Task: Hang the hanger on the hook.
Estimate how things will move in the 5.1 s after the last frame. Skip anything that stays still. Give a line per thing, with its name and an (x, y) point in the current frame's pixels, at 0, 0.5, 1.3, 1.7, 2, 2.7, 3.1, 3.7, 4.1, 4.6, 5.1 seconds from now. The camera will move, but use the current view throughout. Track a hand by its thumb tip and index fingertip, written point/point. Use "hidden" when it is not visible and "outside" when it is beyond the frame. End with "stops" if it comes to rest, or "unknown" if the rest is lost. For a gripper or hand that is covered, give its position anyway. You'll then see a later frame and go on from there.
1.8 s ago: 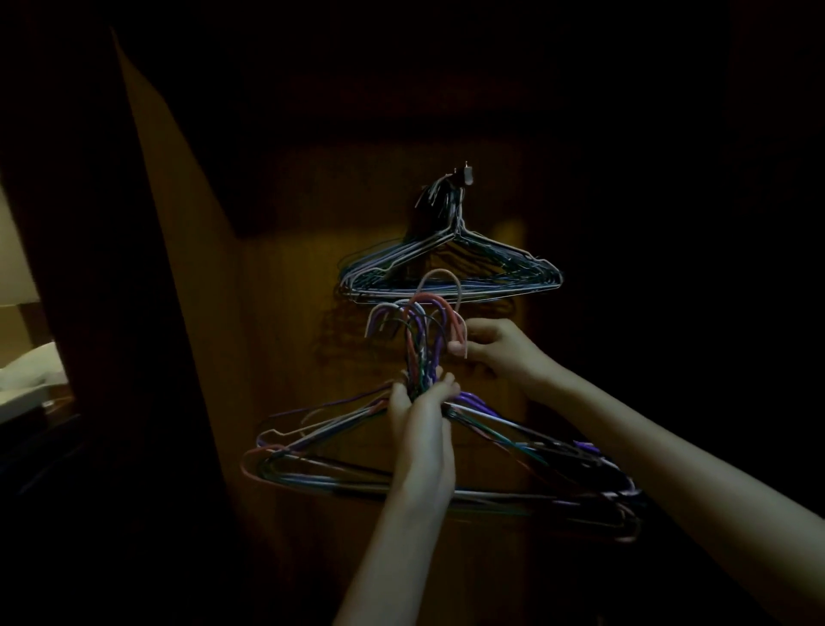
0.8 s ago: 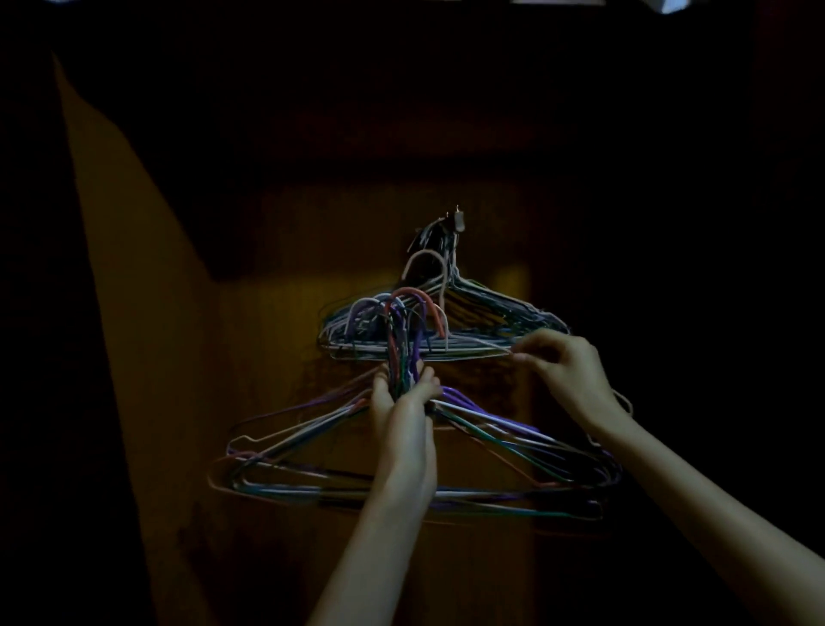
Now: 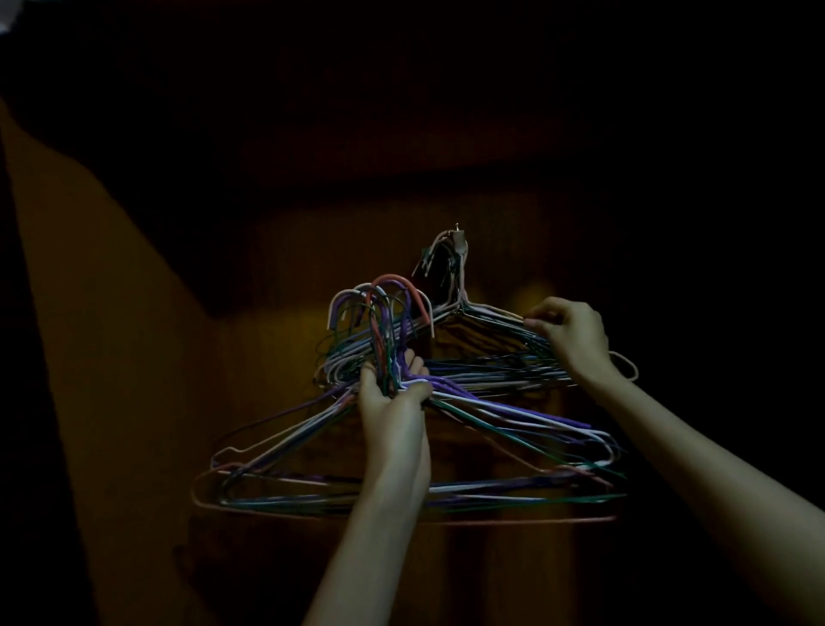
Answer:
bunch of assorted hangers: (402, 449) (412, 450) (429, 487) (408, 494) (404, 478) (391, 442) (402, 432) (412, 438) (429, 461) (422, 491) (423, 507)
purple hanger: (419, 439) (428, 440) (451, 468) (469, 443) (467, 433) (474, 347) (469, 351) stops
white hanger: hidden hidden hidden hidden hidden hidden hidden hidden (435, 449) (441, 446) (450, 436)
coral plastic hanger: (400, 459) (410, 463) (427, 494) (409, 502) (402, 488) (387, 452) (397, 441) (409, 449) (429, 467) (420, 497) (422, 518)
left hand: (425, 388)/(362, 355) (440, 391)/(377, 355) (451, 403)/(435, 375) (429, 413)/(385, 388) (425, 396)/(389, 371) (411, 362)/(371, 340) (420, 355)/(381, 334) (432, 369)/(391, 345) (452, 391)/(427, 351) (457, 405)/(436, 373) (460, 428)/(442, 390)
right hand: (525, 318)/(523, 318) (520, 325)/(518, 322) (476, 402)/(469, 412) (499, 385)/(498, 390) (512, 395)/(516, 389) (509, 303)/(509, 303) (500, 313)/(500, 310) (506, 318)/(502, 303) (462, 378)/(450, 373) (464, 387)/(451, 394) (460, 384)/(450, 388)

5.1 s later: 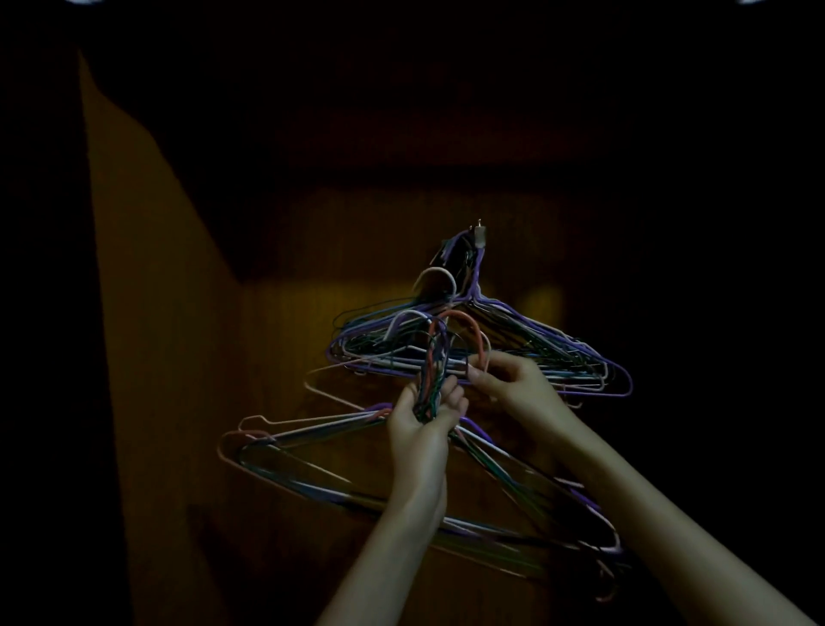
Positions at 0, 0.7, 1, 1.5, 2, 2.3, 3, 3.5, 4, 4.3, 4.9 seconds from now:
bunch of assorted hangers: (419, 471) (408, 443) (406, 425) (399, 405) (415, 405) (418, 409) (398, 446) (385, 431) (398, 419) (401, 411) (416, 402)
white hanger: (451, 410) (503, 385) (492, 336) (485, 345) (487, 347) (472, 345) stops
thick purple hanger: hidden (417, 437) (415, 420) (407, 400) (420, 399) (426, 401) (443, 397) (478, 357) (487, 353) (485, 350) (477, 351)
thin cream notched hanger: hidden hidden hidden hidden hidden hidden (397, 433) (383, 419) (395, 406) (400, 398) (415, 389)
coral plastic hanger: (416, 480) (404, 448) (403, 431) (395, 412) (413, 411) (418, 415) (396, 452) (385, 436) (395, 425) (397, 417) (415, 405)
left hand: (460, 407)/(448, 372) (447, 373)/(434, 342) (441, 352)/(417, 322) (432, 335)/(417, 309) (440, 331)/(423, 308) (444, 335)/(421, 307) (427, 360)/(400, 336) (402, 349)/(375, 329) (406, 338)/(377, 322) (413, 335)/(377, 320) (428, 330)/(403, 315)
right hand: (464, 368)/(455, 370) (544, 341)/(524, 326) (536, 293)/(517, 285) (511, 308)/(504, 305) (513, 313)/(504, 304) (486, 327)/(479, 321) (481, 341)/(475, 348) (516, 301)/(510, 299) (516, 300)/(511, 300) (515, 307)/(508, 304) (511, 304)/(509, 293)

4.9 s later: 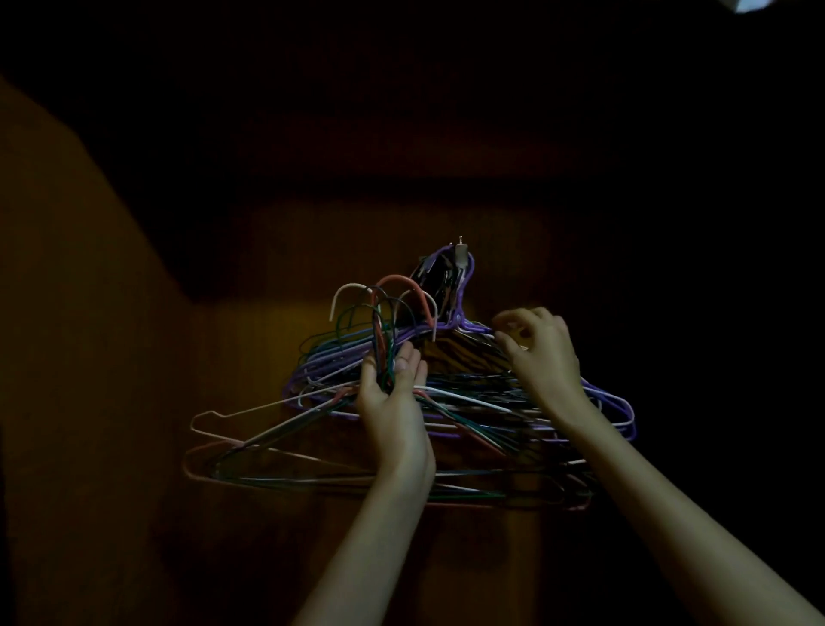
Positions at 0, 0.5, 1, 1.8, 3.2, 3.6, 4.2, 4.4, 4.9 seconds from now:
bunch of assorted hangers: (391, 445) (402, 461) (398, 485) (378, 591) hidden hidden (412, 507) (416, 480) (402, 473)
thin cream notched hanger: (389, 430) (404, 446) (420, 462) (454, 518) hidden hidden (482, 416) (476, 380) (470, 378)
pinkish white hanger: hidden hidden hidden (392, 589) hidden hidden (422, 493) (421, 463) (407, 458)
coral plastic hanger: (389, 449) (398, 466) (397, 489) (374, 590) hidden hidden (409, 518) (409, 490) (394, 479)
left hand: (404, 361)/(375, 343) (414, 372)/(386, 347) (421, 394)/(408, 362) (406, 482)/(390, 437) unknown
right hand: (497, 329)/(494, 316) (441, 401)/(431, 393) (438, 404)/(433, 414) (449, 425)/(437, 422) unknown

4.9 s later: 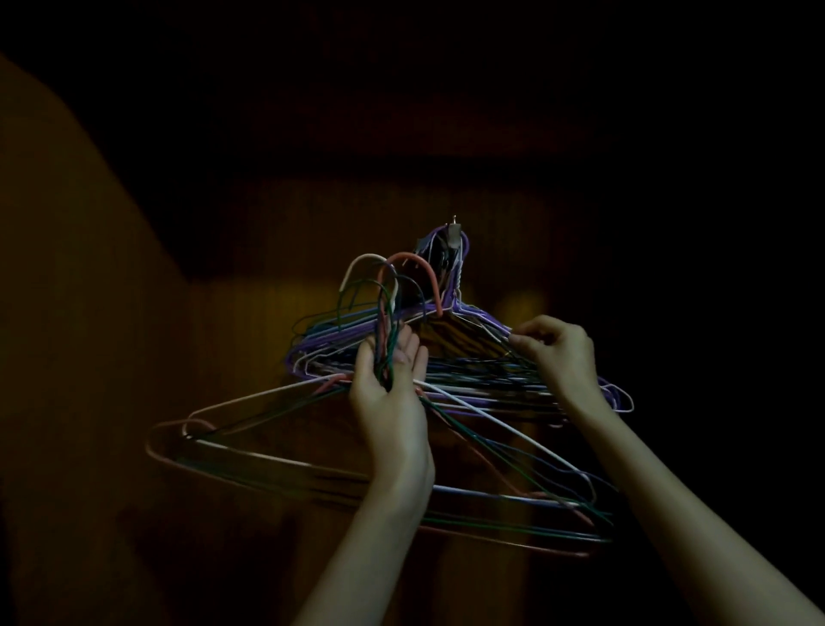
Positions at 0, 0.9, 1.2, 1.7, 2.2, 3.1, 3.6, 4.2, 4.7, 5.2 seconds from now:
bunch of assorted hangers: (384, 452) (371, 501) (368, 503) (350, 487) (364, 460) (369, 454) (398, 470) (387, 511) (394, 530) (391, 564)
thin cream notched hanger: (462, 361) (440, 367) (440, 367) hidden hidden hidden hidden hidden hidden hidden
pinkish white hanger: (389, 436) (383, 485) (389, 476) (464, 382) (460, 362) (454, 364) (443, 358) stops
coral plastic hanger: (376, 457) (368, 509) (365, 513) (345, 492) (360, 465) (364, 458) (405, 475) (438, 475) (451, 505) (441, 512)
left hand: (401, 346)/(398, 319) (397, 386)/(378, 352) (404, 382)/(391, 355) (403, 365)/(392, 331) (394, 345)/(373, 330) (398, 343)/(375, 323) (420, 353)/(411, 337) (436, 401)/(440, 370) (445, 417)/(422, 371) (429, 448)/(409, 383)
right hand: (508, 335)/(509, 337) (431, 435)/(426, 432) (439, 428)/(434, 432) (523, 351)/(516, 351) (506, 318)/(504, 319) (502, 331)/(499, 321) (436, 394)/(426, 396) (470, 387)/(464, 393) (456, 403)/(465, 403) (439, 415)/(422, 410)

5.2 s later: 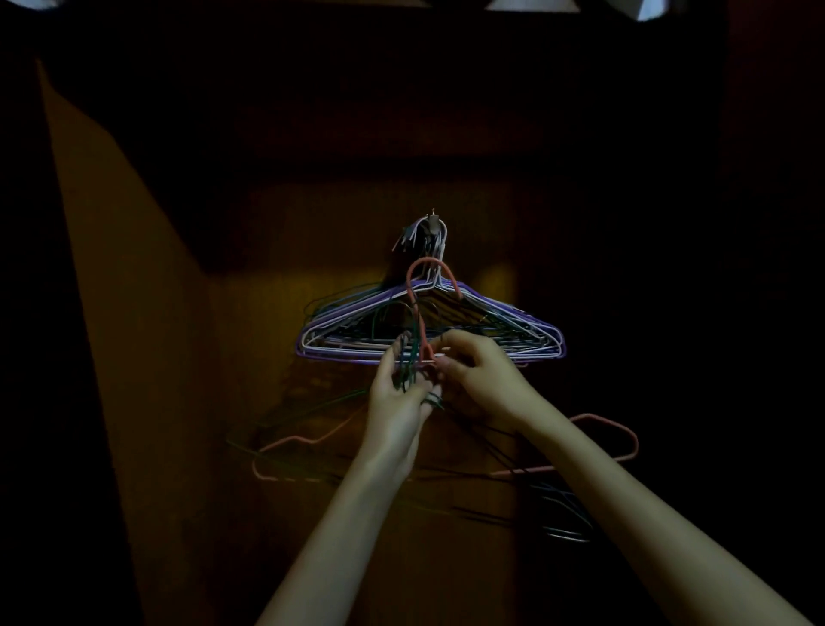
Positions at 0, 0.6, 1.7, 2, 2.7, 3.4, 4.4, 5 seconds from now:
bunch of assorted hangers: (407, 454) (379, 456) (352, 529) (354, 550) (408, 460) (411, 401) (397, 383) (404, 394)
coral plastic hanger: (438, 419) (449, 404) (436, 548) (417, 500) (449, 432) (469, 348) (450, 338) (435, 337)
thin dark wire hanger: hidden hidden hidden hidden hidden hidden (400, 370) (417, 378)
left hand: (427, 376)/(408, 335) (390, 386)/(365, 355) (367, 411)/(375, 387) (368, 423)/(367, 396) (434, 383)/(414, 354) (430, 333)/(413, 306) (414, 318)/(396, 292) (418, 321)/(401, 304)
right hand: (432, 355)/(420, 352) (454, 339)/(444, 333) (407, 416)/(403, 408) (405, 426)/(409, 423) (441, 358)/(444, 355) (473, 288)/(472, 289) (455, 288)/(455, 289) (437, 346)/(436, 337)

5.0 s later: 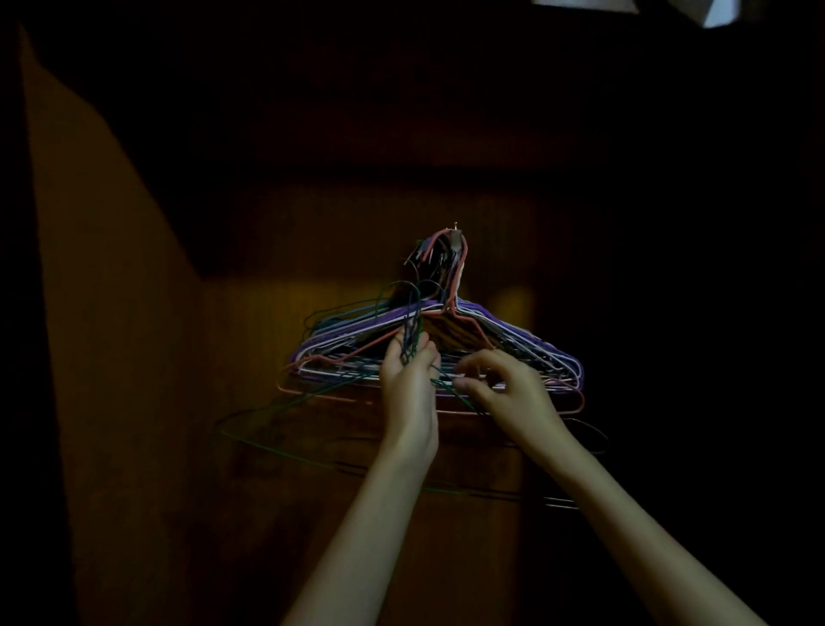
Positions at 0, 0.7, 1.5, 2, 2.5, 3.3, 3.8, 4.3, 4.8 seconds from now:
bunch of assorted hangers: (410, 432) (404, 431) (405, 416) (409, 425) (426, 433) (396, 482) outside outside outside
thin dark wire hanger: (425, 413) (474, 363) (463, 357) (452, 351) stops
black wire hanger: hidden hidden (413, 412) (419, 423) (439, 433) (448, 462) (460, 585) outside (447, 605)
left hand: (432, 349)/(413, 327) (417, 328)/(419, 318) (411, 314)/(424, 301) (419, 322)/(428, 306) (442, 343)/(426, 318) (417, 400)/(408, 379) (396, 530)/(388, 503) (388, 613)/(376, 584) (402, 533)/(389, 514)
right hand: (452, 379)/(451, 368) (505, 333)/(499, 330) (486, 330)/(482, 329) (474, 348)/(467, 342) (463, 372)/(458, 374) (466, 402)/(461, 413) (437, 478)/(422, 480) (437, 549)/(436, 533) (420, 495)/(406, 496)

